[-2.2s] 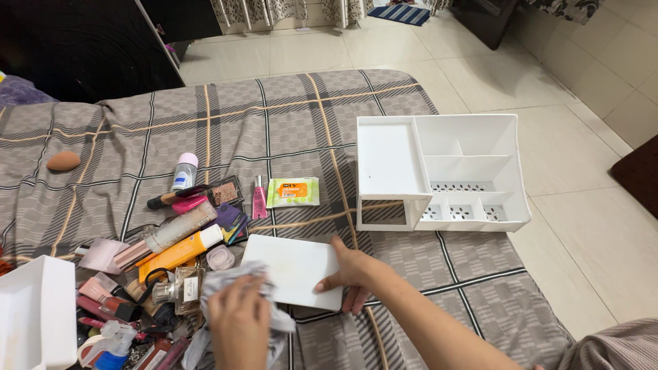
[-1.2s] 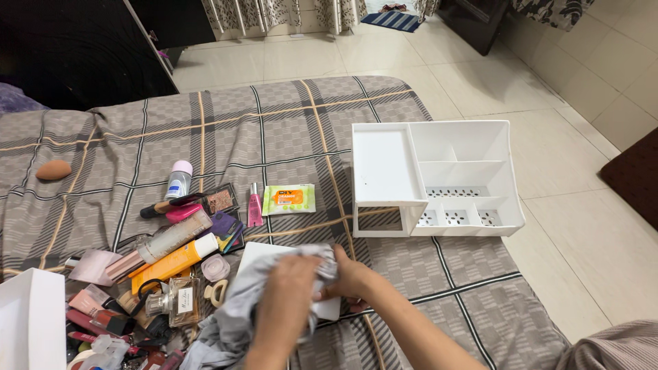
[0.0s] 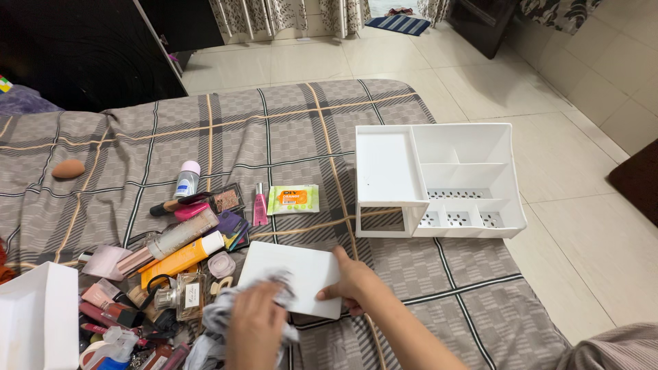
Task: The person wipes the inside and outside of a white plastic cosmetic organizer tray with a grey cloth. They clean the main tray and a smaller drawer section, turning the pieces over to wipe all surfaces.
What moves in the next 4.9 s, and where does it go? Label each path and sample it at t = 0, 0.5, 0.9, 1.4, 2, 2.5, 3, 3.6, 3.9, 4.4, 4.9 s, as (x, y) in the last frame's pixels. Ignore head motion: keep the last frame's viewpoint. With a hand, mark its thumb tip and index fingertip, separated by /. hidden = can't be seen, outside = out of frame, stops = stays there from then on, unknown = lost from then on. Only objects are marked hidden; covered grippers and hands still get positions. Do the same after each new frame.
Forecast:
grey cloth: (231, 319) (245, 312) (247, 312) (249, 330) (251, 302) (250, 316) (242, 325) (241, 304) (243, 299) (234, 306) (247, 325)
left hand: (277, 305)/(275, 287) (262, 301)/(254, 290) (268, 301)/(257, 288) (316, 332)/(315, 319) (289, 272)/(286, 254) (305, 287)/(304, 257) (291, 310)/(290, 281) (285, 267)/(277, 240) (296, 263)/(293, 241) (294, 283)/(284, 252) (310, 316)/(305, 288)

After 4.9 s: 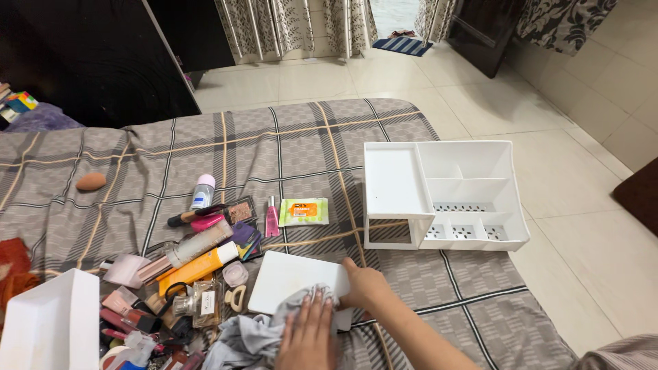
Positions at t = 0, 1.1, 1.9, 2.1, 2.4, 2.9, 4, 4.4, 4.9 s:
grey cloth: (257, 334) (241, 327) (246, 316) (258, 322) (251, 318) (294, 350) (267, 315) (276, 297) (274, 296)
small white plastic drawer: (300, 290) (302, 289) (303, 288) (300, 290) (308, 291) (302, 325) (313, 291) (312, 286) (314, 282)
left hand: (318, 326)/(314, 298) (287, 294)/(282, 270) (303, 289)/(305, 260) (309, 305)/(316, 279) (302, 294)/(302, 263) (300, 367)/(311, 293) (336, 279)/(336, 257) (350, 306)/(345, 269) (337, 296)/(337, 279)
right hand: (336, 310)/(347, 263) (333, 312)/(347, 266) (332, 310)/(353, 263) (333, 308)/(352, 266) (342, 309)/(353, 272) (359, 341)/(339, 310) (367, 334)/(347, 278) (364, 330)/(348, 277) (370, 333)/(352, 279)

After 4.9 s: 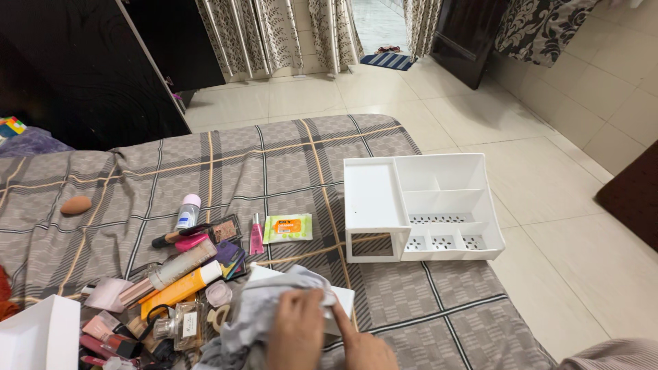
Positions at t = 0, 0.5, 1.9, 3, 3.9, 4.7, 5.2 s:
grey cloth: (257, 313) (232, 323) (240, 320) (238, 344) (252, 334) (247, 335) (233, 338)
left hand: (320, 311)/(319, 294) (286, 296)/(286, 277) (294, 307)/(294, 284) (285, 337)/(306, 305) (315, 328)/(317, 317) (320, 316)/(323, 300) (304, 311)/(282, 302)
right hand: (356, 348)/(337, 293) (351, 344)/(331, 298) (363, 329)/(340, 284) (378, 358)/(347, 302) (349, 367)/(336, 334) (345, 361)/(340, 335) (342, 368)/(330, 342)

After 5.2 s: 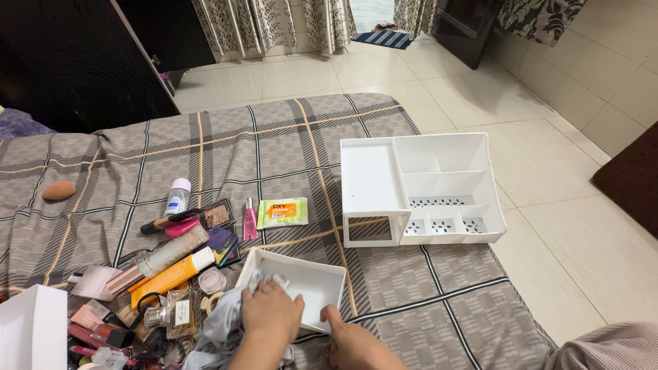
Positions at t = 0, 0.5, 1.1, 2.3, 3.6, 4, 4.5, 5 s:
grey cloth: (224, 324) (261, 316) (205, 317) (205, 317) (278, 298) (253, 301) (256, 286) (266, 295)
small white plastic drawer: (291, 289) (289, 295) (299, 293) (310, 285) (308, 289) (286, 283) (287, 281) (276, 277)
left hand: (297, 294)/(275, 286) (277, 294)/(277, 293) (284, 276)/(291, 246) (305, 299)/(305, 251) (276, 297)/(290, 243) (236, 286)/(261, 243) (236, 285)/(261, 240) (309, 301)/(298, 272)
right hand: (336, 349)/(325, 324) (333, 339)/(331, 319) (383, 338)/(352, 300) (362, 329)/(340, 282) (350, 354)/(331, 286) (338, 339)/(311, 279) (344, 325)/(320, 270) (329, 326)/(329, 277)

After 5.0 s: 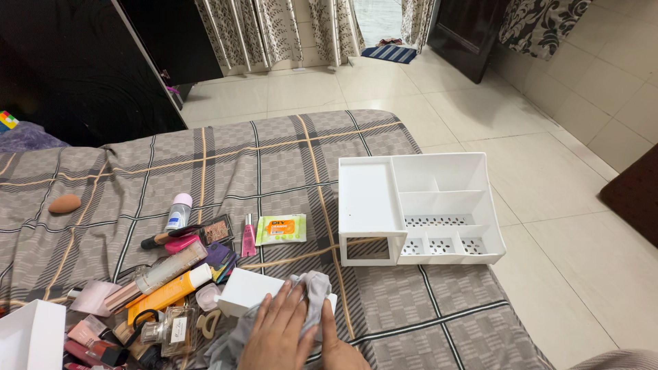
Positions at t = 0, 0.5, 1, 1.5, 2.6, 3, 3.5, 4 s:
grey cloth: (262, 324) (264, 311) (260, 315) (269, 315) (245, 328) outside stops
small white plastic drawer: (276, 299) (277, 302) (280, 300) (275, 299) (279, 299) (274, 310) (263, 179) (289, 195)
left hand: (307, 327)/(296, 296) (263, 303)/(262, 278) (253, 294)/(251, 268) (296, 312)/(299, 283) (232, 311)/(226, 281) (265, 311)/(277, 263) (252, 189)/(257, 192) (111, 311)/(64, 276)
right hand: (329, 350)/(330, 299) (336, 360)/(322, 300) (335, 346)/(318, 297) (332, 342)/(325, 297) (351, 346)/(332, 301) (350, 332)/(322, 328) (319, 287)/(289, 282) (185, 269)/(154, 267)

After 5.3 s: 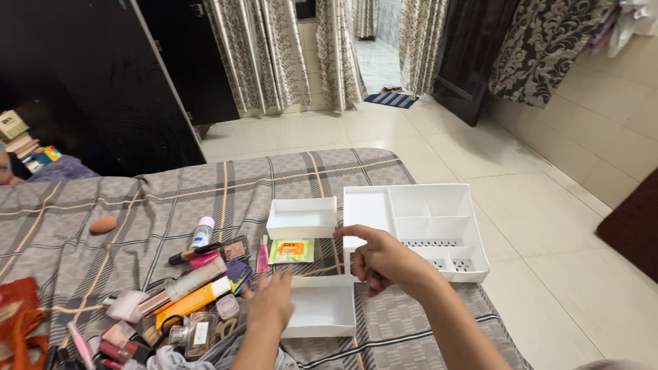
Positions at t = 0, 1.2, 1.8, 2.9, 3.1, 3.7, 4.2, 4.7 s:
grey cloth: (200, 358) (200, 358) (246, 338) (238, 334) (261, 350) (267, 283) (271, 280) (279, 293)
small white plastic drawer: (305, 306) (297, 312) (295, 305) (291, 312) (296, 308) (298, 317) (299, 308) (302, 298)
left hand: (282, 299)/(288, 263) (270, 294)/(277, 286) (269, 326)/(260, 310) (280, 320)/(280, 304) outside/(311, 350) (288, 290)/(285, 281) (285, 275)/(281, 257) (288, 314)/(279, 293)
right hand: (372, 267)/(335, 238) (351, 338)/(328, 287) (349, 341)/(327, 289) (332, 349)/(326, 304) (335, 357)/(333, 305) (333, 366)/(331, 312) (345, 355)/(336, 305) (360, 333)/(333, 286)

